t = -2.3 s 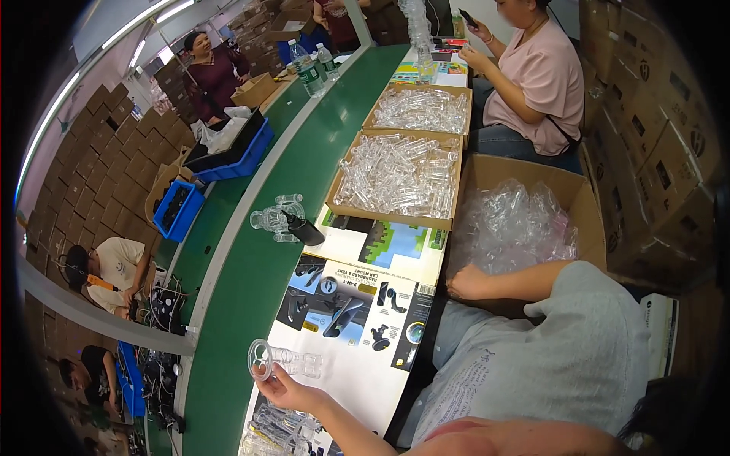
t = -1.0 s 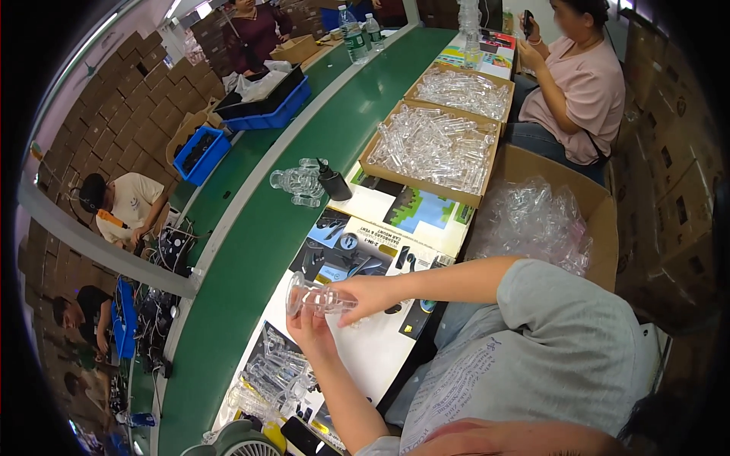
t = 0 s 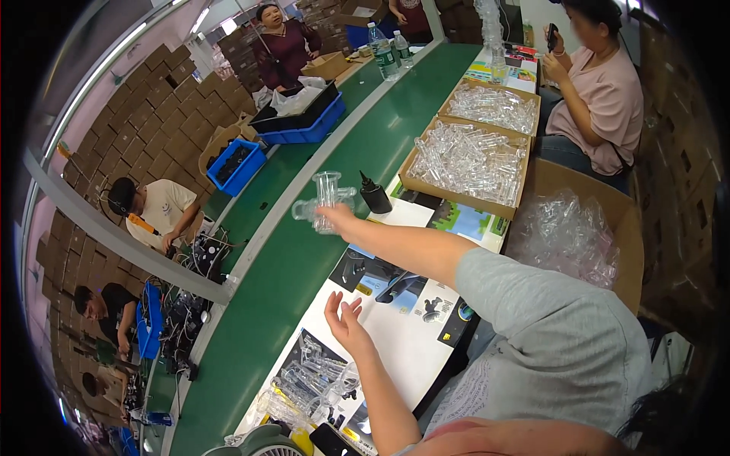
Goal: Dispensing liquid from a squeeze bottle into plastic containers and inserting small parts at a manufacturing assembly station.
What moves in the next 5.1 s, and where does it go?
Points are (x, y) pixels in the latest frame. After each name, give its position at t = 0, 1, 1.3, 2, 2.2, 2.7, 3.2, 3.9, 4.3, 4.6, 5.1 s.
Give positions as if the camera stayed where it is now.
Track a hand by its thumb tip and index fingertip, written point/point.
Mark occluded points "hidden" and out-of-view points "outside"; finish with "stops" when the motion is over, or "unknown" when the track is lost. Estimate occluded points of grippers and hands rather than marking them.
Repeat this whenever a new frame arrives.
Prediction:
clear flanged plastic container: (326, 201) (333, 287) stops
clear plastic container assembly: (315, 209) (319, 329) (317, 329) stops
left hand: (344, 302)/(335, 292) (301, 337)/(293, 331) stops
right hand: (317, 209)/(318, 209) (343, 309)/(325, 314) (342, 311)/(326, 317) (345, 312)/(327, 317) stops

